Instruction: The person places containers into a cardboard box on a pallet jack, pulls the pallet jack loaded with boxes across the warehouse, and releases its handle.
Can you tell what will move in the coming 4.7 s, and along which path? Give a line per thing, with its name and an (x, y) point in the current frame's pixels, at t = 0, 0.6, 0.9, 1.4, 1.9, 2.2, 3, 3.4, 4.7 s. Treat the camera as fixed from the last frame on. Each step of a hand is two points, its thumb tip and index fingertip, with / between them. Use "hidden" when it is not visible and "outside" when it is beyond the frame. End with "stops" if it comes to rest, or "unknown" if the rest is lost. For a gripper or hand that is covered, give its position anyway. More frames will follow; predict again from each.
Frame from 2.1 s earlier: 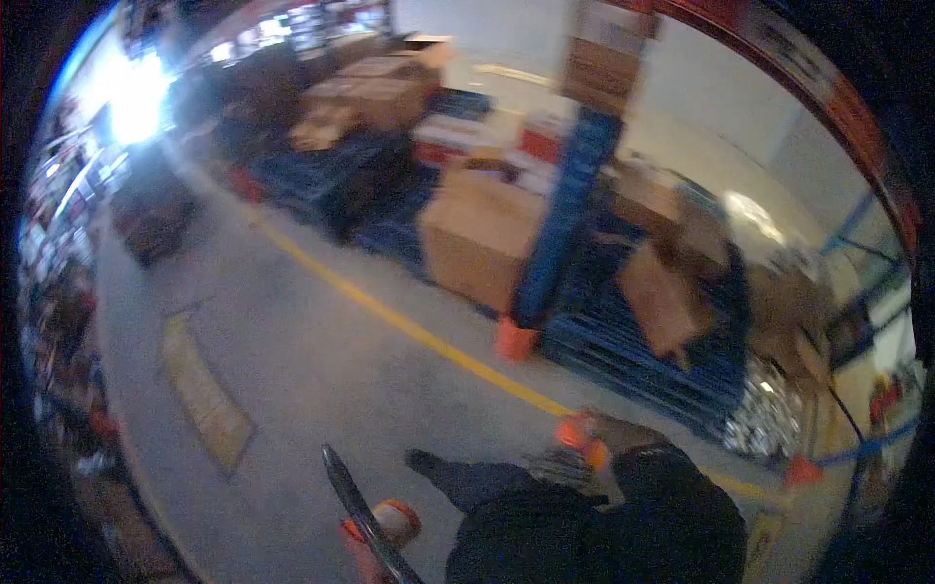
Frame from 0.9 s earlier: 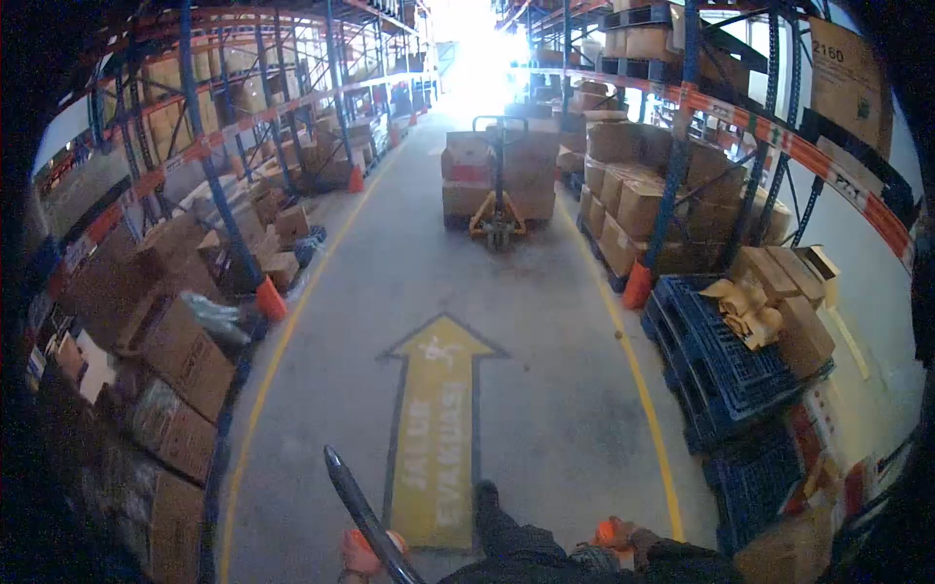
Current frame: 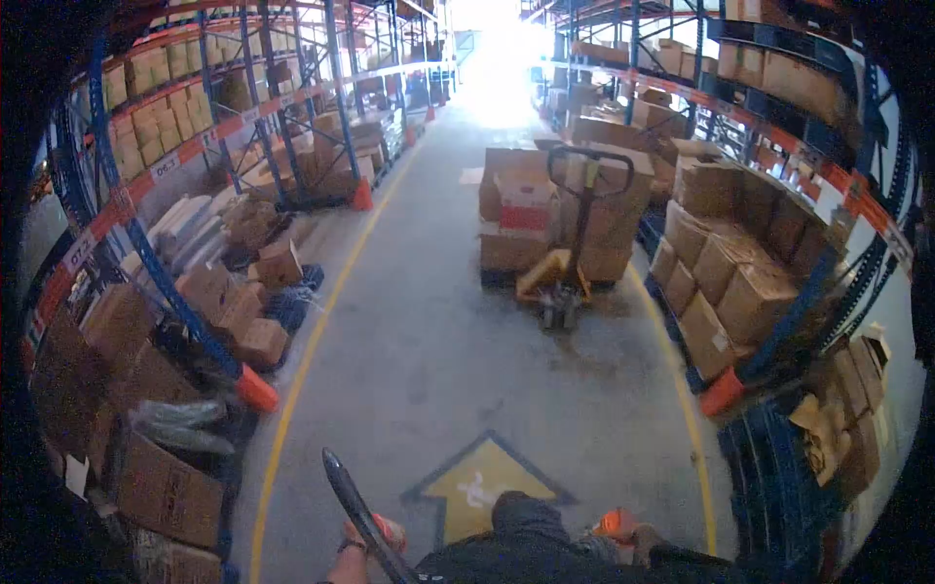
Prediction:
orange-lidded jar with orange label: (614, 527) (579, 397) (552, 328) (533, 230) (529, 206) stops
orange-lidded jar with pale label: (384, 534) (399, 389) (410, 325) (425, 244) (490, 201) (509, 197) (511, 205) stops
left hand: (374, 521)/(381, 524) (397, 406)/(384, 401) (395, 372)/(391, 361) (436, 227)/(426, 209) (485, 179)/(492, 166) (501, 176)/(509, 167) (542, 177)/(539, 183) (564, 175)/(563, 169) (544, 165)/(543, 173)
right hand: (601, 538)/(622, 501) (566, 388)/(590, 362) (534, 310)/(558, 296) (521, 218)/(535, 200) (519, 199)/(530, 191) (515, 245)/(528, 248) (535, 285)/(536, 292) (585, 258)/(594, 264) (625, 190)/(629, 184)

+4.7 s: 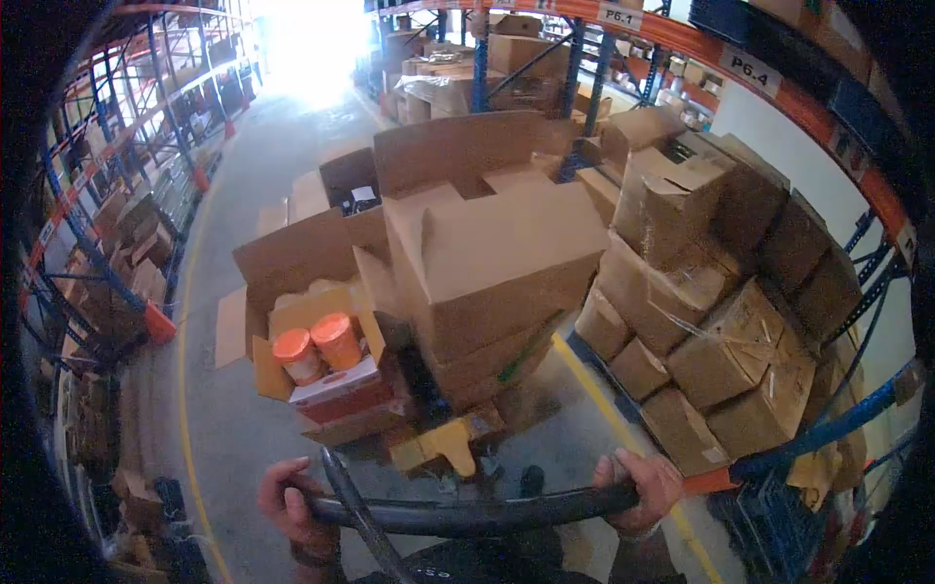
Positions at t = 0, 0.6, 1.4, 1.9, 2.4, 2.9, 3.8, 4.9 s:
yellow pallet jack loaded with cardboard boxes: (443, 438) (451, 386) (422, 324) (400, 283) (374, 245) (352, 208) (326, 181) (311, 155)
left hand: (283, 490)/(299, 464) (297, 362)/(314, 359) (313, 197)/(320, 205) (310, 146)/(307, 161) (296, 117)/(288, 129) (298, 114)/(297, 125) (349, 217)/(345, 222) (319, 172)/(315, 177)
right hand: (601, 464)/(618, 454) (574, 312)/(582, 292) (487, 154)/(493, 151) (432, 118)/(437, 113) (388, 93)/(397, 89) (373, 97)/(380, 94) (385, 203)/(384, 206) (345, 162)/(347, 163)

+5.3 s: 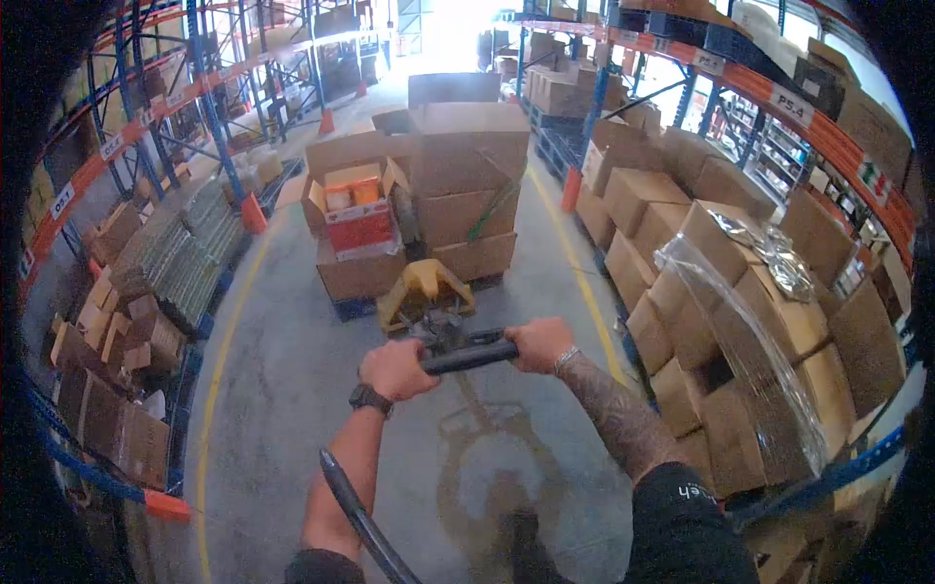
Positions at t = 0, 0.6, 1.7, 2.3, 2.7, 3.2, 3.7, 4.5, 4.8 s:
yellow pallet jack loaded with cardboard boxes: (425, 280) (422, 213) (383, 126) (374, 107) (369, 102) (371, 95) (380, 84) (387, 75) (388, 74)
left hand: (436, 384)/(419, 367) (477, 396)/(470, 396) (370, 124)/(360, 121) (355, 93)/(347, 91) (354, 81)/(347, 79) (365, 72)/(359, 70) (373, 64)/(369, 62) (380, 62)/(376, 61) (380, 60)/(376, 60)
right hand: (522, 362)/(517, 349) (523, 370)/(525, 372) (402, 117)/(404, 114) (379, 88)/(382, 84) (375, 76)/(379, 73) (383, 69)/(389, 65) (388, 60)/(394, 58) stops

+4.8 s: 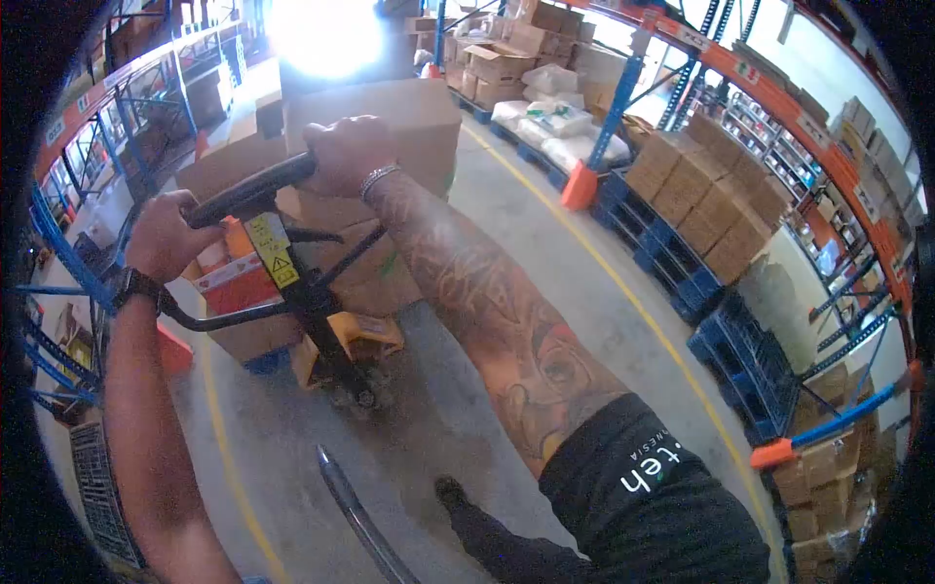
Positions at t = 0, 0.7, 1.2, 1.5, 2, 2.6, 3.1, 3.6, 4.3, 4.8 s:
yellow pallet jack loaded with cardboard boxes: (340, 339) (265, 157) (255, 120) (255, 100) (273, 81) (276, 69) (277, 61) (274, 49) (278, 42) (281, 38)
left hand: (222, 228)/(194, 221) (227, 107)/(214, 106) (238, 82)/(228, 83) (247, 70)/(237, 71) (254, 59)/(245, 59) (256, 53)/(251, 51) (259, 50)/(254, 48) (266, 39)/(260, 38) (271, 35)/(267, 34) (280, 29)/(277, 28)
right hand: (307, 169)/(323, 151) (267, 86)/(283, 75) (272, 67)/(282, 61) (276, 56)/(285, 50) (278, 48)/(283, 45) (279, 43)/(281, 41) (278, 41)/(280, 37) (282, 34)/(284, 31) (284, 29)/(286, 28) (295, 24)/(296, 23)

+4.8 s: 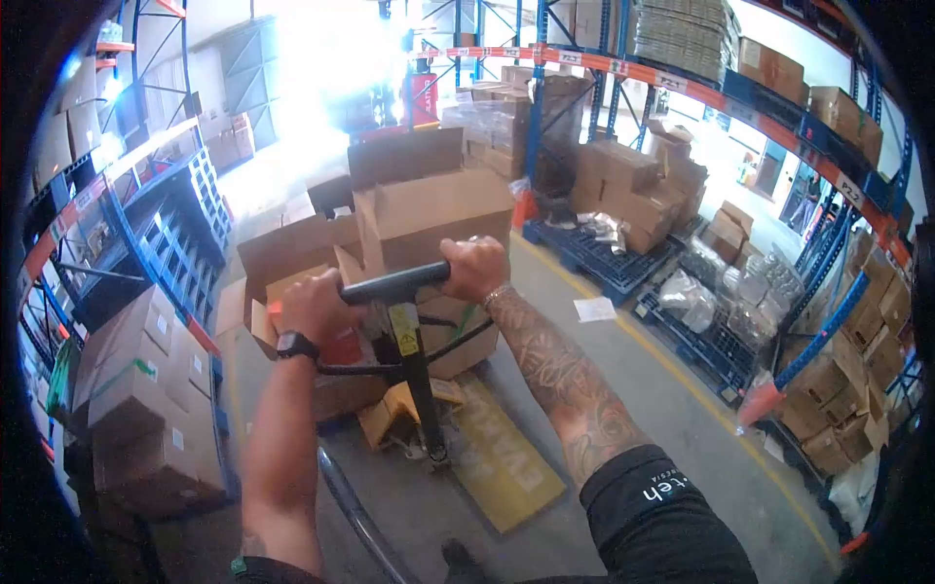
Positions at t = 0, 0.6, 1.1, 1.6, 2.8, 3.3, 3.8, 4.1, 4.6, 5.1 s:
yellow pallet jack loaded with cardboard boxes: (411, 403) (367, 259) (340, 207) (317, 183) (310, 145) (308, 135) (312, 125) (305, 125) (287, 126) (275, 131)
left hand: (364, 307)/(335, 293) (342, 203)/(326, 199) (318, 169)/(307, 169) (307, 155)/(297, 156) (298, 134)/(291, 132) (300, 124)/(294, 123) (300, 118)/(293, 117) (298, 115)/(291, 115) (274, 121)/(269, 121) (255, 126)/(252, 126)
right hand: (445, 267)/(453, 259) (386, 189)/(396, 178) (352, 162)/(357, 156) (333, 147)/(339, 142) (317, 124)/(320, 123) (314, 117)/(319, 115) (310, 112)/(315, 110) (307, 113)/(310, 110) (284, 116)/(286, 114) (267, 119)/(268, 119)

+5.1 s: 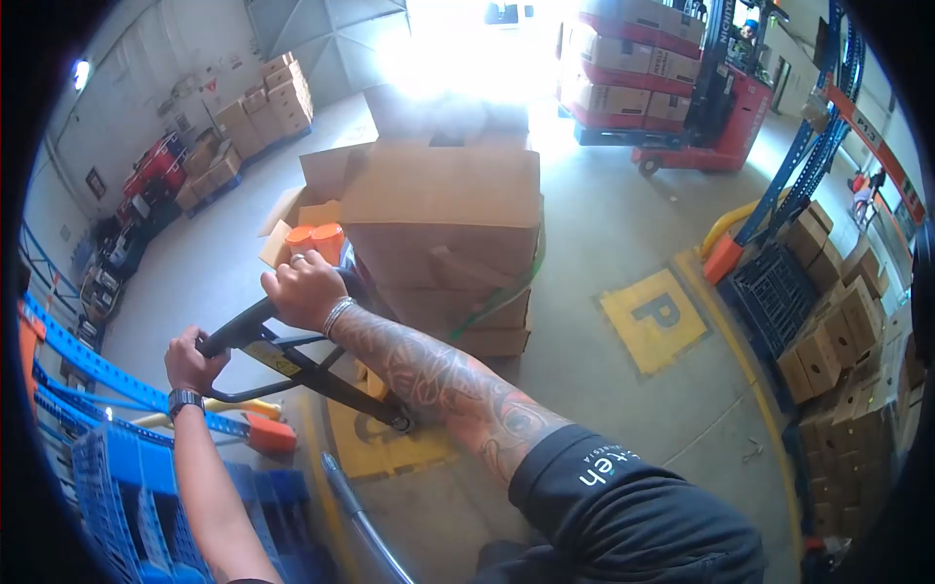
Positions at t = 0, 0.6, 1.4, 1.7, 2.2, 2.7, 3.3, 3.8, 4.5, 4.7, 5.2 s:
yellow pallet jack loaded with cardboard boxes: (373, 377) (316, 226) (321, 165) (328, 144) (359, 111) (388, 79) (411, 89) (416, 90) (428, 75) (438, 74) (448, 69)
left hand: (221, 344)/(204, 341) (245, 198)/(236, 196) (281, 141)/(274, 139) (304, 118)/(298, 114) (351, 83)/(348, 79) (390, 56)/(391, 55) (420, 67)/(420, 65) (424, 69)/(425, 65) (442, 53)/(443, 51) (453, 50)/(454, 48) (463, 44)/(462, 42)
right hand: (275, 290)/(282, 286) (283, 167)/(288, 165) (305, 125)/(308, 124) (324, 107)/(327, 103) (371, 75)/(376, 73) (409, 57)/(415, 52) (437, 65)/(444, 65) (441, 69)/(444, 65) (458, 53)/(461, 48) (475, 53)/(479, 47) (484, 47)/(488, 39)

